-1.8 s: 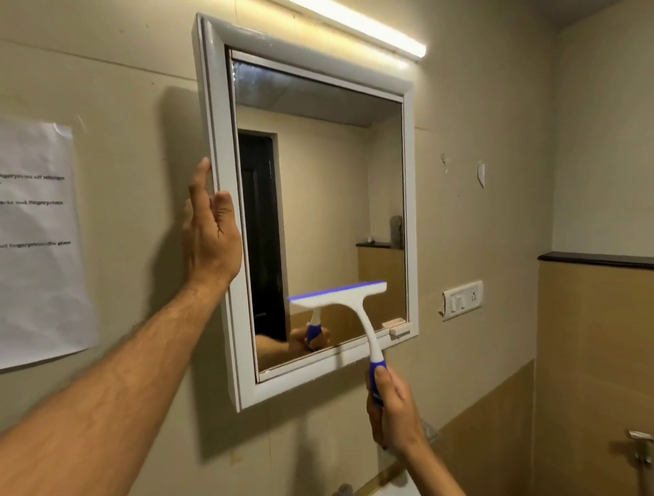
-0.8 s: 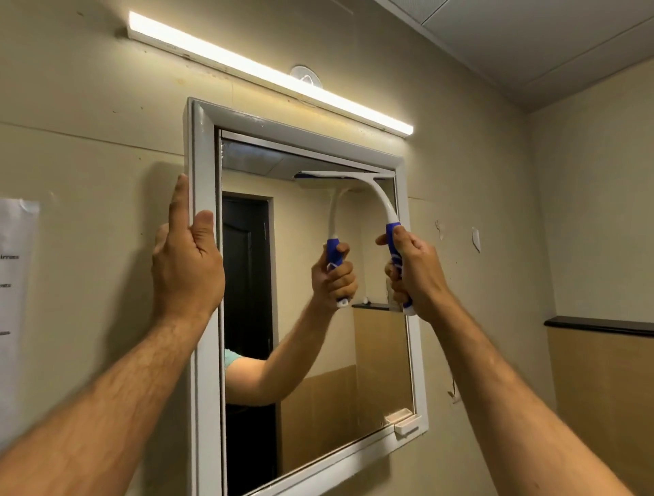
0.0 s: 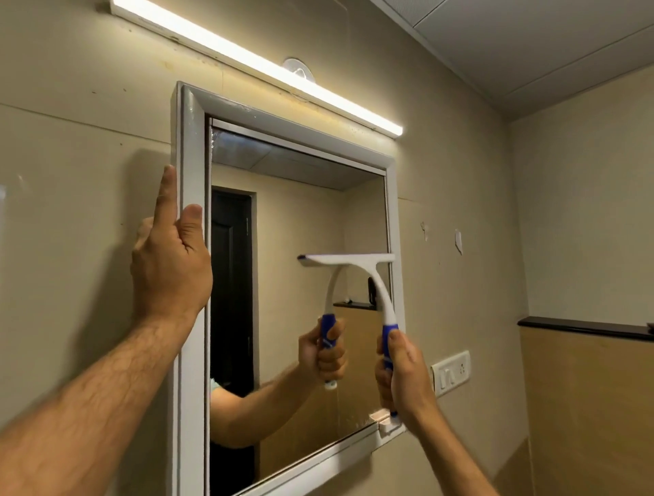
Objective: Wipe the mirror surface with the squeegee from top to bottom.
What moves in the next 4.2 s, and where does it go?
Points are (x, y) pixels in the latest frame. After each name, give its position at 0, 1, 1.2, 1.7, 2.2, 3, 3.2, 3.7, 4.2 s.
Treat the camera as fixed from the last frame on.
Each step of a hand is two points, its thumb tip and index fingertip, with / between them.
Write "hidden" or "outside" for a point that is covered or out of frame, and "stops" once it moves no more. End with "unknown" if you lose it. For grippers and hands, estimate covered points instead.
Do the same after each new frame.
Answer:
white and blue squeegee: (387, 305) (389, 325) (393, 369) (393, 380) (395, 392) (404, 371) (399, 352) (402, 372) (403, 410)
left hand: (192, 205)/(166, 164) (195, 230)/(169, 194) (193, 236)/(168, 201) (193, 245)/(167, 209) (192, 253)/(166, 217) (191, 258)/(165, 221) (189, 258)/(163, 220) (186, 268)/(160, 232) (186, 273)/(161, 237)
right hand: (390, 327)/(377, 349) (394, 352)/(380, 369) (396, 399)/(382, 415) (398, 415)/(381, 430) (402, 423)/(385, 441) (406, 393)/(398, 426) (403, 377)/(391, 400) (406, 393)/(398, 421) (408, 439)/(400, 472)

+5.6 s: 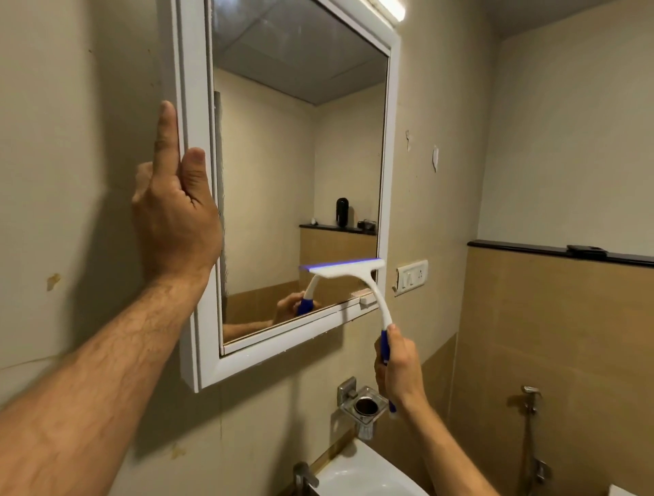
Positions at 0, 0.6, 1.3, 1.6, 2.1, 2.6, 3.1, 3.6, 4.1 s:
white and blue squeegee: (385, 311) (388, 321) (390, 337) (387, 316) (377, 333) (354, 330) (335, 321) (326, 338) (329, 340)
left hand: (189, 147)/(157, 106) (188, 148)/(156, 108) (187, 165)/(156, 125) (190, 179)/(159, 139) (190, 192)/(160, 153) (188, 196)/(161, 158) (188, 197)/(161, 159) (185, 197)/(157, 158) (184, 200)/(161, 162)
right hand: (387, 323)/(376, 354) (390, 332)/(380, 363) (393, 346)/(382, 376) (389, 326)/(378, 357) (379, 345)/(368, 379) (358, 346)/(344, 379) (340, 340)/(324, 376) (329, 360)/(315, 395) (332, 362)/(317, 396)

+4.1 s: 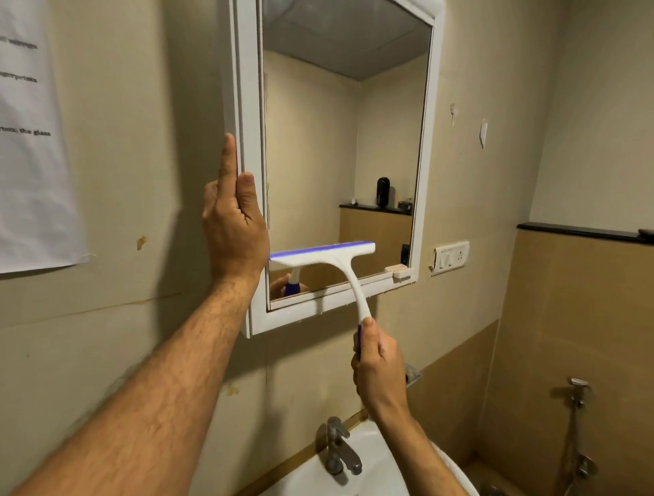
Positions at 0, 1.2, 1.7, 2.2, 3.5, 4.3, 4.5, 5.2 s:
white and blue squeegee: (361, 301) (377, 41) (395, 34) (425, 74) (419, 224) (424, 182) (418, 208) (422, 233)
left hand: (239, 173)/(221, 140) (245, 36)/outside (248, 44)/outside (345, 116)/(369, 131) (251, 45)/outside (253, 41)/outside (252, 42)/outside (249, 65)/(222, 19)
right hand: (363, 319)/(349, 348) (378, 46)/(354, 92) (398, 41)/(374, 85) (429, 80)/(407, 116) (421, 234)/(407, 260) (424, 193)/(409, 215) (418, 223)/(405, 246) (426, 244)/(412, 269)

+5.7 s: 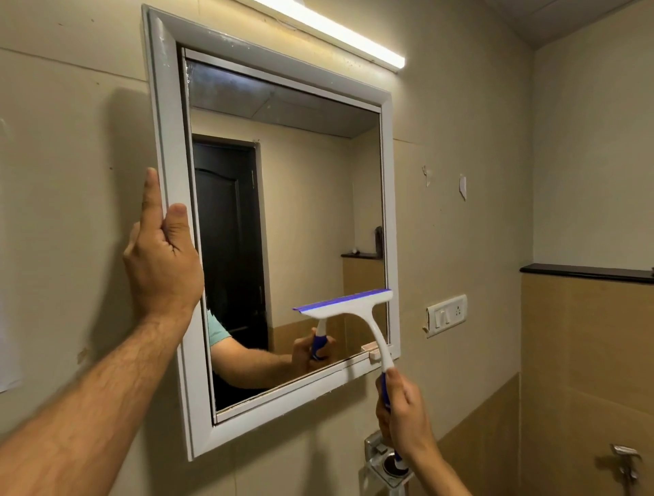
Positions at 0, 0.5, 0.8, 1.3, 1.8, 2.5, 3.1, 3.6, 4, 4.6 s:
white and blue squeegee: (383, 348) (386, 349) (380, 324) (384, 333) (369, 302) (322, 334) (308, 385) (312, 406) (315, 364) (304, 177)
left hand: (172, 205)/(141, 170) (172, 209)/(142, 174) (173, 211)/(144, 174) (175, 224)/(147, 189) (174, 230)/(147, 194) (173, 233)/(149, 200) (167, 235)/(144, 202) (164, 242)/(145, 211) (160, 241)/(141, 208) (167, 246)/(150, 212)
right hand: (388, 368)/(380, 394) (388, 365)/(381, 397) (385, 340)/(374, 366) (389, 349)/(379, 379) (372, 317)/(359, 347) (320, 354)/(310, 385) (311, 415)/(303, 448) (314, 435)/(309, 472) (319, 385)/(312, 423) (308, 182)/(284, 219)

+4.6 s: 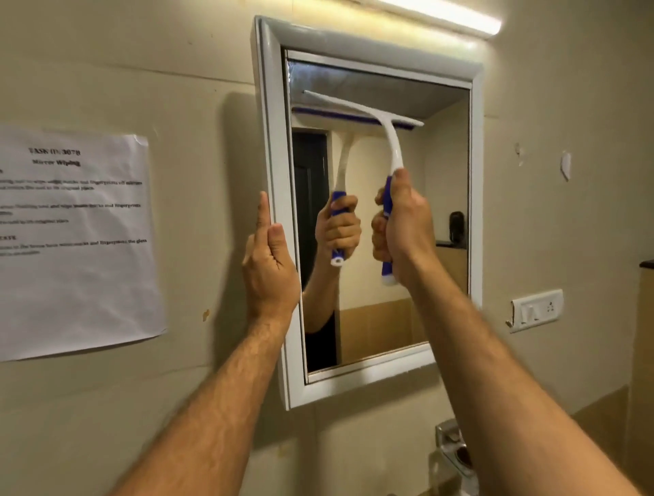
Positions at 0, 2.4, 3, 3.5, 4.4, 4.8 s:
white and blue squeegee: (395, 162) (461, 156) (464, 236) (462, 277) (469, 344) (427, 325)
right hand: (399, 166)/(374, 202) (465, 164)/(446, 196) (467, 245)/(452, 274) (466, 291)/(451, 319) (474, 360)/(462, 391) (432, 344)/(418, 372)

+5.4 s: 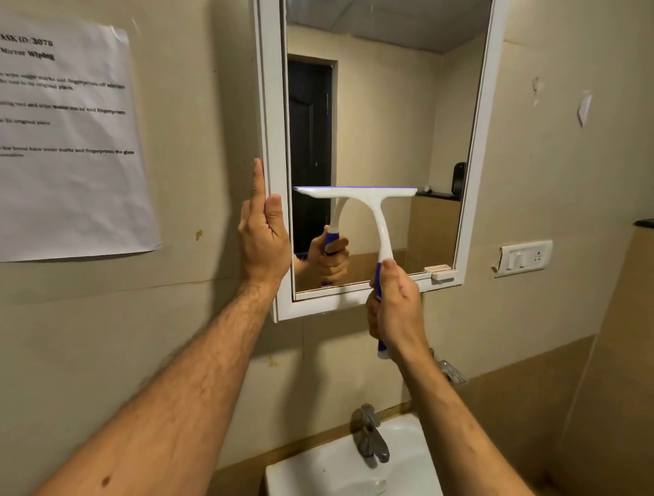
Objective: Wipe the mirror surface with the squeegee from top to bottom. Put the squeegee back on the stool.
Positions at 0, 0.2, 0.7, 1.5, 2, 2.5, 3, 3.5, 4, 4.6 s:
white and blue squeegee: (385, 245) (380, 263) (377, 255) (373, 299) (374, 317) (376, 341) (344, 326) outside outside outside
left hand: (268, 196)/(250, 167) (268, 196)/(251, 166) (264, 195)/(251, 165) (263, 202)/(252, 172) (262, 202)/(251, 172) (263, 202)/(252, 172) (218, 248)/(214, 214) outside/(16, 486) outside outside
right hand: (387, 259)/(373, 287) (380, 279)/(369, 307) (378, 271)/(361, 294) (373, 316)/(363, 343) (374, 336)/(365, 365) (378, 356)/(374, 389) (344, 346)/(330, 376) outside outside outside

